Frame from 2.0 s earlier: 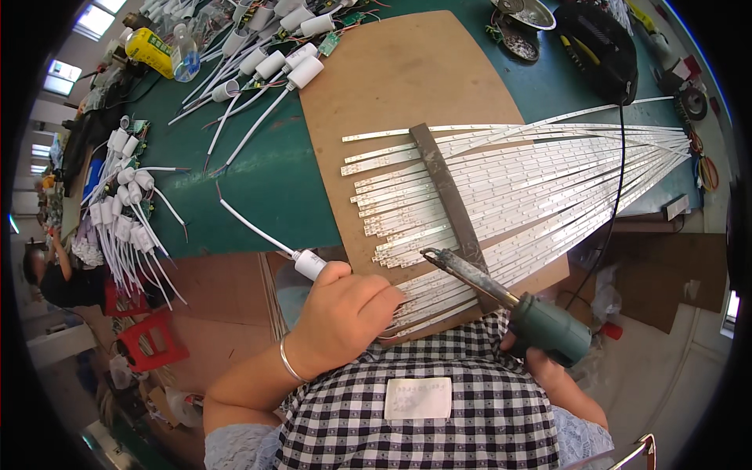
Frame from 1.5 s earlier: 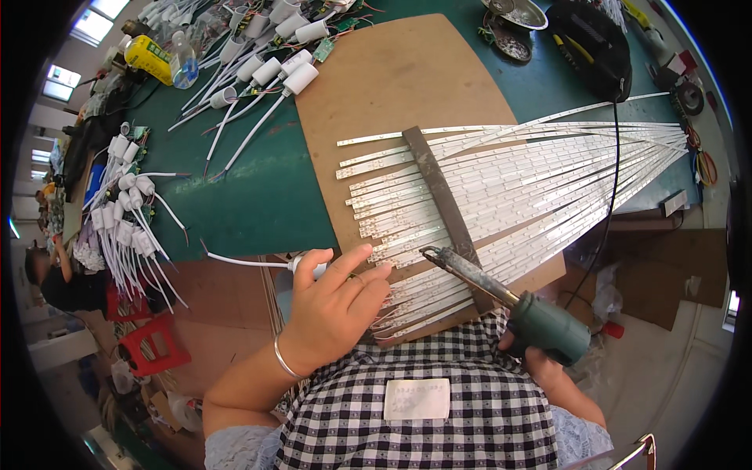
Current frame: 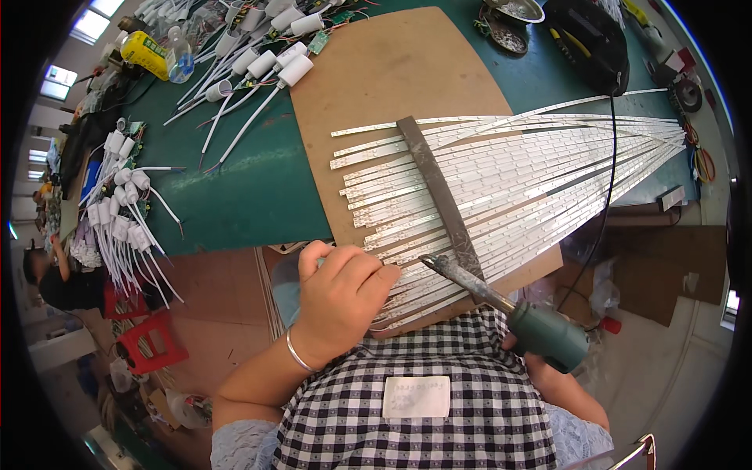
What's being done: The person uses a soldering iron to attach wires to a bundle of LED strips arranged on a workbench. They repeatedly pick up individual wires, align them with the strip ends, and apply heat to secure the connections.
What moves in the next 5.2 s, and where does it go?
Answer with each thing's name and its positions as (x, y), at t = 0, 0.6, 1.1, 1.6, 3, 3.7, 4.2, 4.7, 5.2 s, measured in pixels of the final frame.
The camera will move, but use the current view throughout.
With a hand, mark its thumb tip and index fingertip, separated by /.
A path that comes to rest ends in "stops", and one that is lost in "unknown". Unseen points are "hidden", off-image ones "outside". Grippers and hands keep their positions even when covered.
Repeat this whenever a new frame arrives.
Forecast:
green soldering gun: (528, 321) (517, 317) (505, 318) (499, 317) (514, 317) (510, 317) (505, 319) (503, 319) (557, 221)
right hand: (517, 349)/(510, 326) (510, 346)/(504, 330) (499, 352)/(504, 317) (496, 348)/(502, 317) (504, 346)/(501, 318) (503, 347)/(499, 325) (501, 349)/(496, 325) (500, 348)/(500, 320) (555, 278)/(540, 211)

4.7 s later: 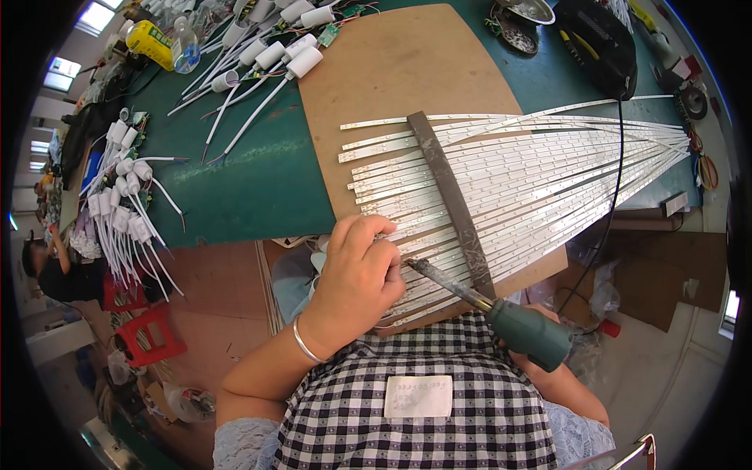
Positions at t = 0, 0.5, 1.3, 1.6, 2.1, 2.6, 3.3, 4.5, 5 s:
green soldering gun: (506, 318) (564, 221) (555, 178) (554, 176) (554, 175) (552, 175) (551, 175) (504, 320) (508, 321)
left hand: (387, 268)/(392, 263) (387, 268)/(390, 263) (372, 274)/(383, 260) (370, 276)/(393, 259) (390, 275)/(401, 268) (384, 268)/(385, 264) stops
right hand: (503, 348)/(504, 320) (562, 278)/(547, 211) (563, 223)/(541, 178) (563, 222)/(541, 176) (562, 222)/(540, 178) (559, 223)/(538, 180) (557, 221)/(534, 180) (497, 348)/(513, 314) (499, 352)/(513, 313)

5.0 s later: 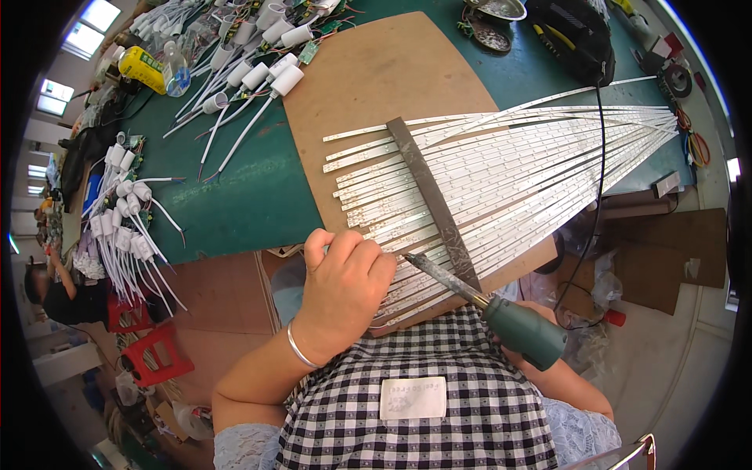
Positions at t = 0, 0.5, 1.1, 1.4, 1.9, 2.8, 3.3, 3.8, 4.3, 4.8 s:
green soldering gun: (502, 316) (524, 299) (558, 260) (560, 260) (560, 263) (508, 304) (497, 306) (495, 307) (507, 305) (515, 302)
white LED driver cap with cable: (215, 102) (215, 102) (215, 102) (210, 98) (201, 89) (294, 232) stops
left hand: (380, 270)/(386, 265) (380, 270)/(386, 264) (359, 225)/(354, 218) (258, 101)/(258, 92) (223, 77)/(222, 75) (366, 267)/(364, 267) (368, 265)/(369, 263) stops
right hand: (496, 347)/(506, 307) (510, 331)/(507, 304) (545, 302)/(537, 269) (546, 300)/(539, 268) (551, 296)/(535, 271) (504, 335)/(496, 312) (491, 339)/(491, 309) (489, 339)/(495, 304) (498, 333)/(492, 312) (506, 332)/(499, 308)

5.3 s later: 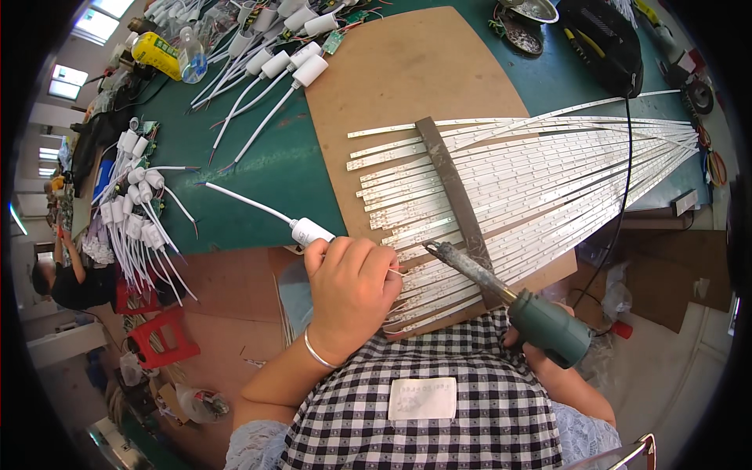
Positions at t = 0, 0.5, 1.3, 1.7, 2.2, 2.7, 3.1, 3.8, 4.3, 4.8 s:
green soldering gun: (529, 313) (527, 312) (510, 320) (509, 321) (584, 232) (566, 171) hidden hidden (580, 274) (513, 322)
left hand: (383, 268)/(389, 265) (382, 271)/(387, 269) (385, 273)/(392, 271) (386, 273)/(393, 269) (387, 274)/(393, 268) (386, 276)/(392, 268) (378, 285)/(386, 275) (386, 279)/(392, 267) stops
right hand: (521, 342)/(515, 318) (518, 342)/(513, 316) (504, 349)/(515, 313) (507, 350)/(518, 311) (575, 286)/(565, 224) (570, 224)/(552, 167) unknown

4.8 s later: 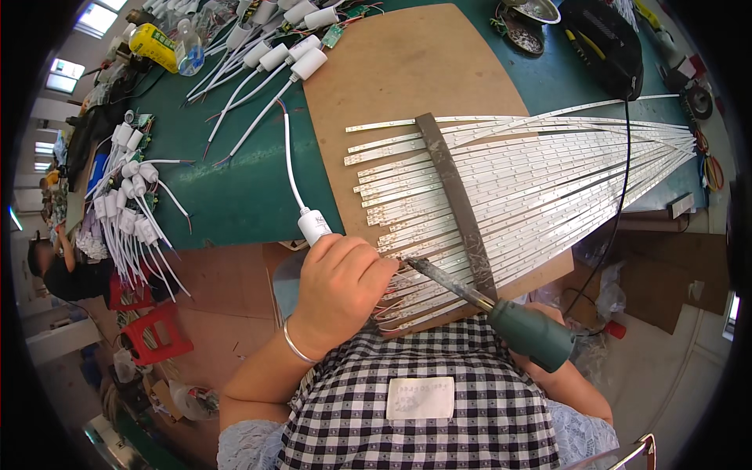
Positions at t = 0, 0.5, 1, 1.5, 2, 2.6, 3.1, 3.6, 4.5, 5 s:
green soldering gun: (509, 320) (582, 212) (548, 168) (544, 166) (543, 166) (541, 168) (545, 168) (544, 169) (544, 170) (557, 311)
white LED driver cap with cable: (314, 227) (313, 228) (313, 228) (313, 228) (314, 231) (311, 233) (311, 271) hidden hidden hidden
left hand: (381, 274)/(389, 265) (383, 274)/(388, 264) (381, 273)/(388, 265) (381, 273)/(388, 265) (383, 273)/(389, 267) (389, 287)/(394, 267) (345, 274)/(323, 243) (383, 272)/(384, 268) (388, 265)/(389, 267) (392, 266)/(391, 267)
right hand: (505, 346)/(509, 318) (575, 264)/(560, 213) (562, 209)/(521, 174) (558, 207)/(519, 174) (554, 209)/(524, 169) (553, 209)/(520, 171) (552, 213)/(526, 171) (553, 212)/(526, 170) (554, 213)/(528, 171) (542, 347)/(531, 312)

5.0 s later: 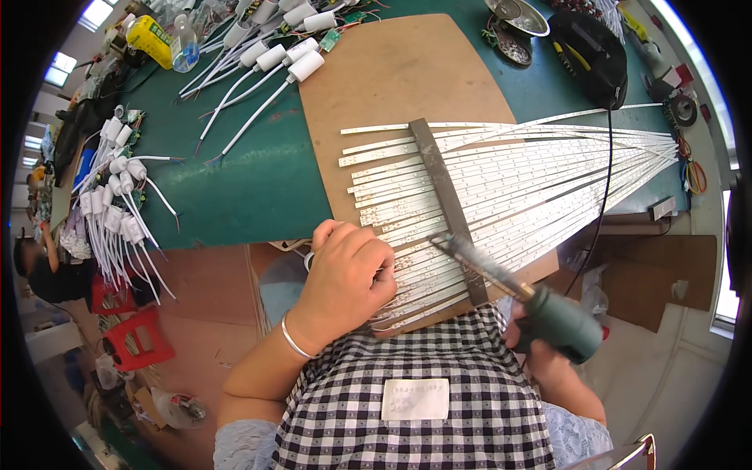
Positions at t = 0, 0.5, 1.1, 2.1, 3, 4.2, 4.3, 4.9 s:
green soldering gun: (544, 308) (502, 320) (506, 321) (513, 313) (524, 297) (553, 269) (555, 274) (542, 281)
white LED driver cap with cable: (307, 66) (307, 66) (307, 66) (307, 66) (307, 66) (280, 149) (279, 159) (274, 233)
left hand: (383, 267)/(383, 267) (381, 268)/(382, 266) (379, 268)/(384, 265) (379, 266)/(384, 265) (380, 270)/(383, 262) (300, 149)/(299, 122) (329, 138)/(330, 118) (360, 237)/(355, 232)
right hand: (532, 342)/(519, 310) (494, 350)/(500, 319) (496, 351)/(502, 316) (501, 342)/(498, 322) (512, 326)/(503, 301) (543, 305)/(526, 277) (543, 310)/(528, 280) (534, 316)/(515, 288)

